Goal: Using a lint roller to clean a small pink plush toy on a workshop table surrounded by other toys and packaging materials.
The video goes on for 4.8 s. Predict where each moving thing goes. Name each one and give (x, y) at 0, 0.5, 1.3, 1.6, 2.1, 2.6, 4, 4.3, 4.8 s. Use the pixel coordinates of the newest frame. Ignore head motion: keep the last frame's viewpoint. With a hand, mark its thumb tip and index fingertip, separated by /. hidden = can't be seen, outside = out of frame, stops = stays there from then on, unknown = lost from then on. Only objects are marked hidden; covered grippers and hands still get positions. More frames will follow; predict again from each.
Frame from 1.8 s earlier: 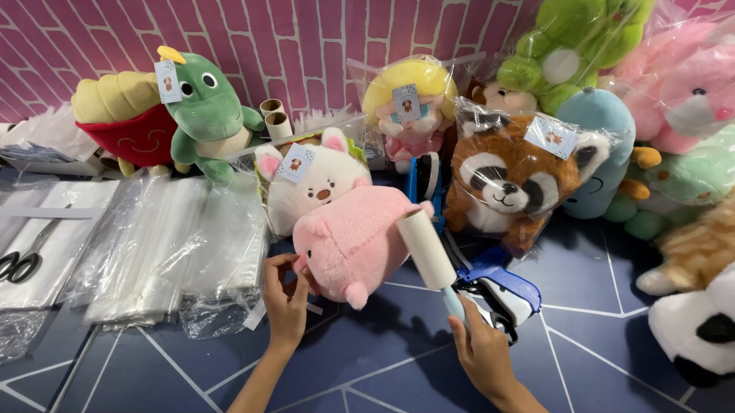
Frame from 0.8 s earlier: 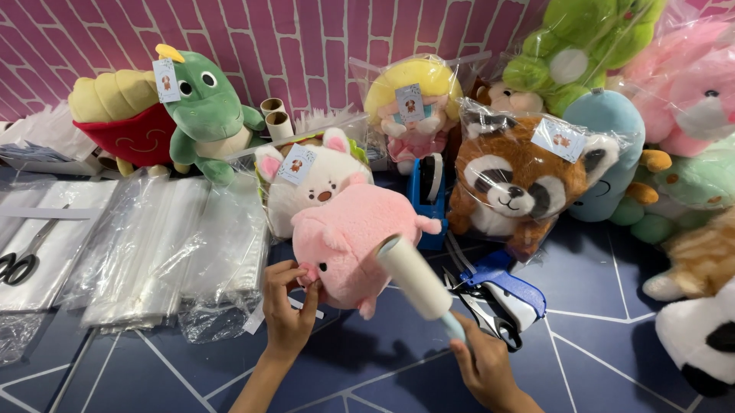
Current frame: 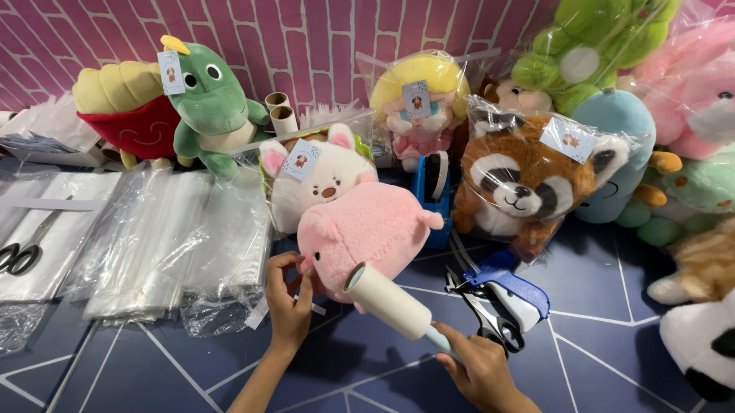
lint roller with light blue handle: (402, 311) (401, 306) (438, 272) (449, 265) (456, 261) (451, 265) (450, 271) (410, 304) (401, 315)
right hand: (439, 355)/(436, 326) (437, 349)/(435, 320) (460, 332)/(458, 307) (468, 322)/(468, 299) (472, 318)/(471, 294) (468, 324)/(468, 299) (471, 330)/(468, 302) (443, 353)/(442, 323) (441, 358)/(436, 327)

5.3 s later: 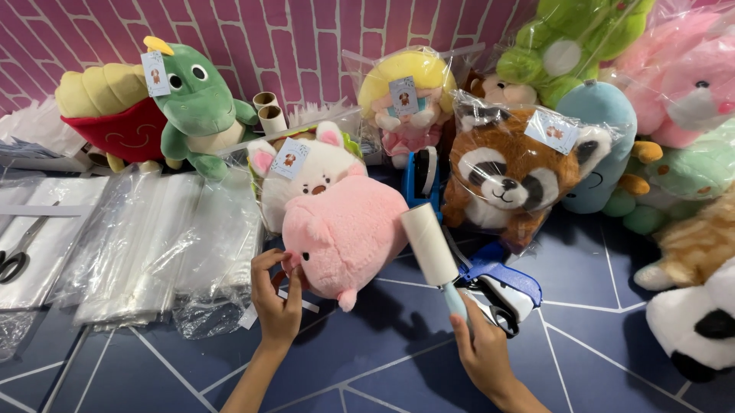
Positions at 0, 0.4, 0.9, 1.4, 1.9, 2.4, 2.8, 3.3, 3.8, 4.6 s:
lint roller with light blue handle: (436, 262) (438, 262) (438, 259) (422, 273) (435, 270) (430, 276) (440, 262) (432, 267) (415, 283) (433, 256)
right hand: (457, 319)/(457, 293) (458, 318)/(456, 291) (457, 315)/(454, 291) (446, 326)/(444, 299) (460, 324)/(453, 298) (454, 330)/(450, 301) (459, 318)/(457, 293) (455, 324)/(452, 297) (439, 335)/(439, 309) (447, 313)/(448, 295)

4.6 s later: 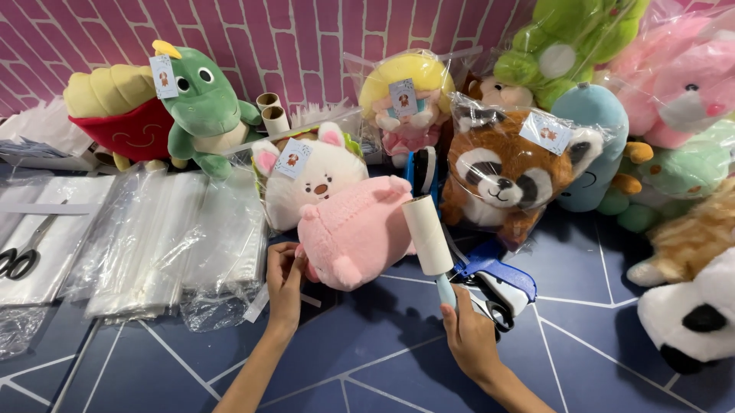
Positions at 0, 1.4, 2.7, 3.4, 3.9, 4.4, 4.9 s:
small pink pig plush: (355, 233) (354, 231) (353, 232) (353, 238) (338, 236) (335, 235) (342, 232)
lint roller with light blue handle: (433, 252) (429, 246) (418, 251) (407, 274) (427, 250) (408, 273) (412, 264)
left hand: (302, 252)/(300, 250) (300, 248)/(300, 247) (304, 251)/(301, 248) (304, 257)/(295, 245) (289, 259)/(279, 254) (295, 263)/(284, 260) (296, 263)/(290, 254)
right hand: (447, 307)/(448, 290) (440, 301)/(434, 297) (434, 303)/(437, 300) (427, 323)/(428, 311) (446, 302)/(433, 295) (434, 319)/(428, 300) (439, 312)/(433, 294)

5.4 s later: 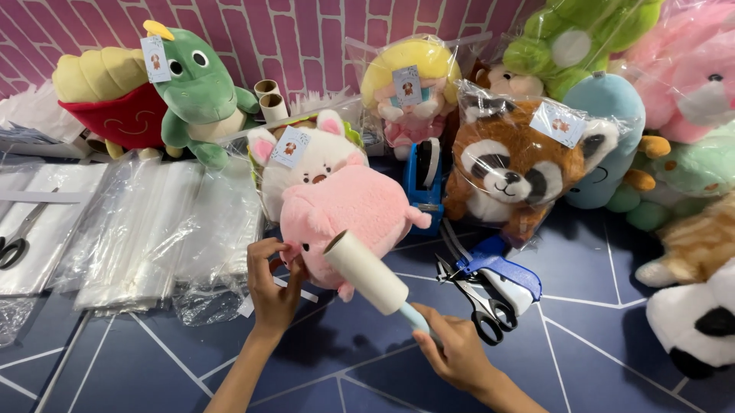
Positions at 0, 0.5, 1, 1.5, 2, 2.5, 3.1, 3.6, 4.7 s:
lint roller with light blue handle: (380, 283) (376, 290) (378, 293) (381, 289) (390, 275) (382, 290) (418, 258) (421, 258) (429, 250)
right hand: (417, 332)/(409, 308) (415, 336)/(406, 311) (419, 340)/(410, 312) (421, 337)/(411, 308) (429, 325)/(419, 297) (423, 335)/(413, 308) (437, 315)/(433, 288) (439, 314)/(435, 288) (444, 309)/(438, 285)

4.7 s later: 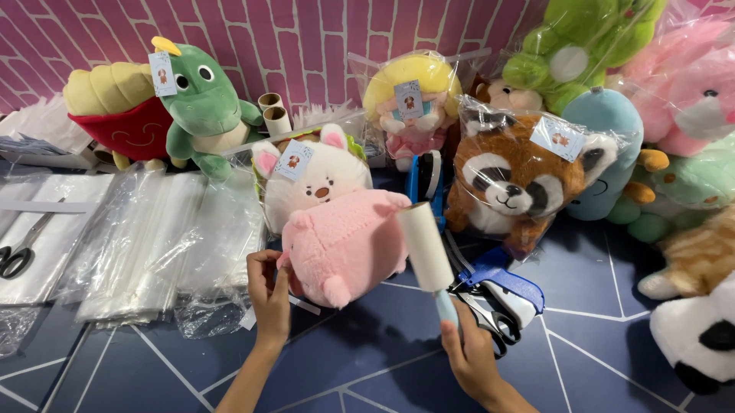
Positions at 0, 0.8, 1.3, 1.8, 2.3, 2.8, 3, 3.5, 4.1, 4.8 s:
lint roller with light blue handle: (432, 264) (409, 271) (401, 279) (412, 272) (431, 260) (434, 260) (397, 288) (423, 267) (432, 266) (404, 285)
left hand: (285, 260)/(280, 258) (295, 262)/(287, 256) stops
right hand: (447, 324)/(441, 298) (432, 325)/(431, 309) (426, 332)/(426, 312) (435, 325)/(433, 308) (450, 315)/(444, 294) (453, 314)/(439, 297) (427, 343)/(420, 317) (442, 320)/(434, 299) (450, 318)/(438, 297) (432, 336)/(426, 316)

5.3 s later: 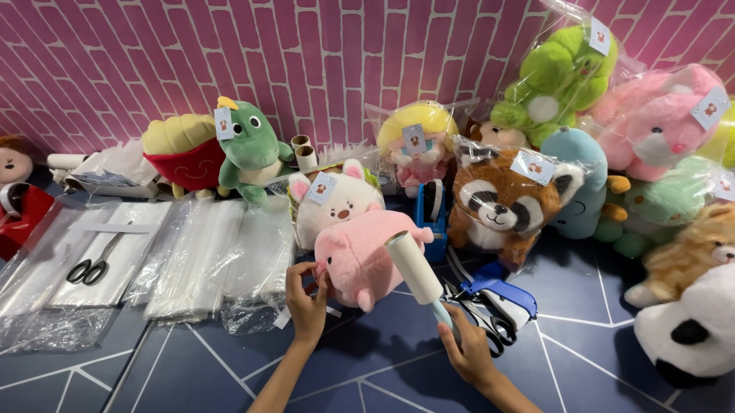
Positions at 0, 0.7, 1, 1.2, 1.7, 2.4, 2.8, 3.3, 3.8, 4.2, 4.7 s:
lint roller with light blue handle: (421, 281) (423, 278) (425, 275) (428, 274) (442, 269) (423, 291) (408, 307) (406, 305) (414, 296) (404, 305) (423, 286)
right hand: (442, 325)/(438, 307) (442, 322)/(441, 305) (441, 319)/(441, 302) (444, 319)/(442, 301) (453, 315)/(451, 300) (441, 330)/(442, 311) (431, 343)/(433, 321) (430, 340)/(432, 318) (434, 334)/(437, 315) (428, 339)/(431, 321) (441, 329)/(443, 313)

